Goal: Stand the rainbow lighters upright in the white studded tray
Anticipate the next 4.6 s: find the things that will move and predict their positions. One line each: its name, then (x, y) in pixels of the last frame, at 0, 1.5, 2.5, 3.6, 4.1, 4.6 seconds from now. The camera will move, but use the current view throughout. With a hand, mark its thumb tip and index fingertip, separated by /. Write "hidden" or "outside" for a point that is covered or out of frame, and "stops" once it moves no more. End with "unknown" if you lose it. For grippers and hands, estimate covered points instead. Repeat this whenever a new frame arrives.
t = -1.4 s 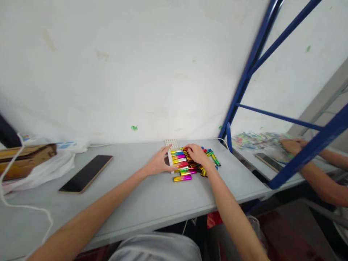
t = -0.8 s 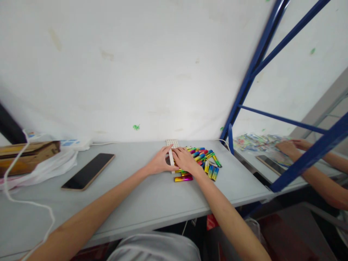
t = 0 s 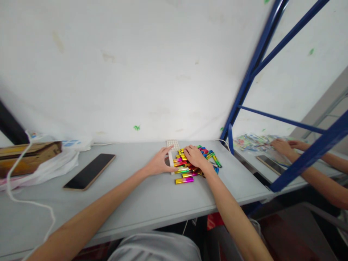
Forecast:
white studded tray: (171, 159) (171, 160) (153, 153) (154, 145) stops
white studded tray: (172, 144) (172, 144) (172, 144) (174, 144) (162, 150) (151, 177)
left hand: (178, 170)/(175, 146) (178, 169)/(176, 152) (154, 162)/(150, 151) (169, 151)/(170, 151) (151, 158)/(152, 160) (146, 190)/(146, 174)
right hand: (184, 151)/(183, 153) (172, 162)/(172, 158) (173, 159)/(173, 158) (190, 145)/(189, 145) (195, 142)/(194, 142) (183, 144)/(185, 140)

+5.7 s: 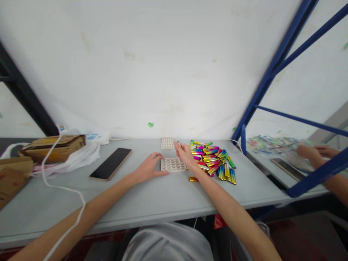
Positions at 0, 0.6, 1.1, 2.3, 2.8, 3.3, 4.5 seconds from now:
silver and gold lighter: (178, 148) (174, 152) (168, 154) (164, 155) stops
red and gold lighter: hidden hidden hidden hidden (200, 157) (182, 144) (170, 156)
right hand: (174, 142)/(177, 152) (170, 146)/(171, 153) (165, 152)/(168, 157) (203, 160)/(203, 162) (199, 158)/(200, 156) (181, 135)/(181, 140) (166, 154)/(171, 160)

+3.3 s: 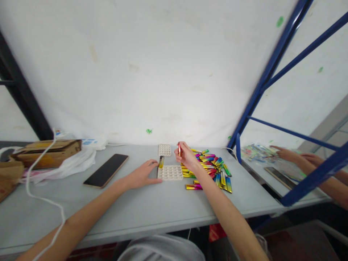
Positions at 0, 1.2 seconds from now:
red and gold lighter: (180, 151) (168, 163)
right hand: (179, 142)/(179, 147) (164, 161)/(168, 167)

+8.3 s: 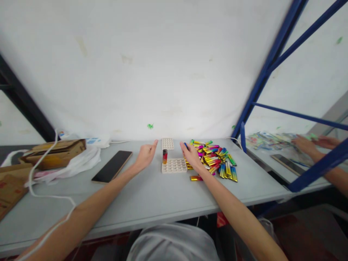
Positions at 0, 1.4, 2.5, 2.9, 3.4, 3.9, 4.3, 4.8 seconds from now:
blue and gold lighter: (186, 147) (168, 159) (164, 159) stops
magenta and gold lighter: hidden hidden (194, 151) (185, 144) (183, 148) (184, 150) (174, 153) (168, 161)
left hand: (158, 140)/(150, 153) (157, 151)/(153, 163) (158, 150)/(151, 161) (156, 151)/(147, 158) (162, 173)/(163, 157) (166, 175)/(166, 161) stops
right hand: (180, 143)/(184, 152) (165, 162)/(169, 163) (195, 153)/(195, 152) (187, 144)/(186, 143) (181, 141)/(180, 145) (179, 145)/(182, 153) (171, 150)/(173, 156) (165, 161)/(171, 165)

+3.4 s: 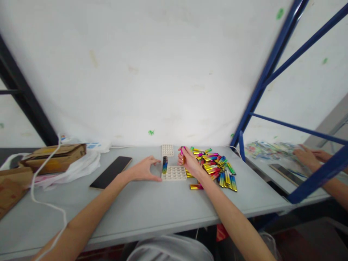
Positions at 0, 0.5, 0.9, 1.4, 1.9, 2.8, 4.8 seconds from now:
magenta and gold lighter: (183, 155) (184, 157) (174, 160) (168, 169) stops
right hand: (181, 148)/(180, 152) (179, 152)/(181, 161) (171, 157)/(173, 163) (165, 168)/(170, 172) (163, 172)/(168, 173) (188, 165)/(189, 164) unknown

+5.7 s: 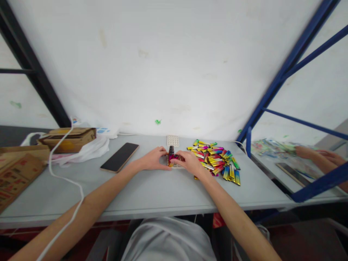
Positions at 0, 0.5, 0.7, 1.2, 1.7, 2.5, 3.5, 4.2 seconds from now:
silver and gold lighter: hidden hidden hidden hidden hidden (199, 150) (200, 143) (189, 150)
right hand: (170, 161)/(174, 161) (191, 147)/(192, 151) (197, 149)/(197, 149) (195, 148)/(191, 148) (196, 147)/(195, 147) (196, 150)/(195, 152) (201, 137)/(197, 139) (187, 142)/(190, 153)

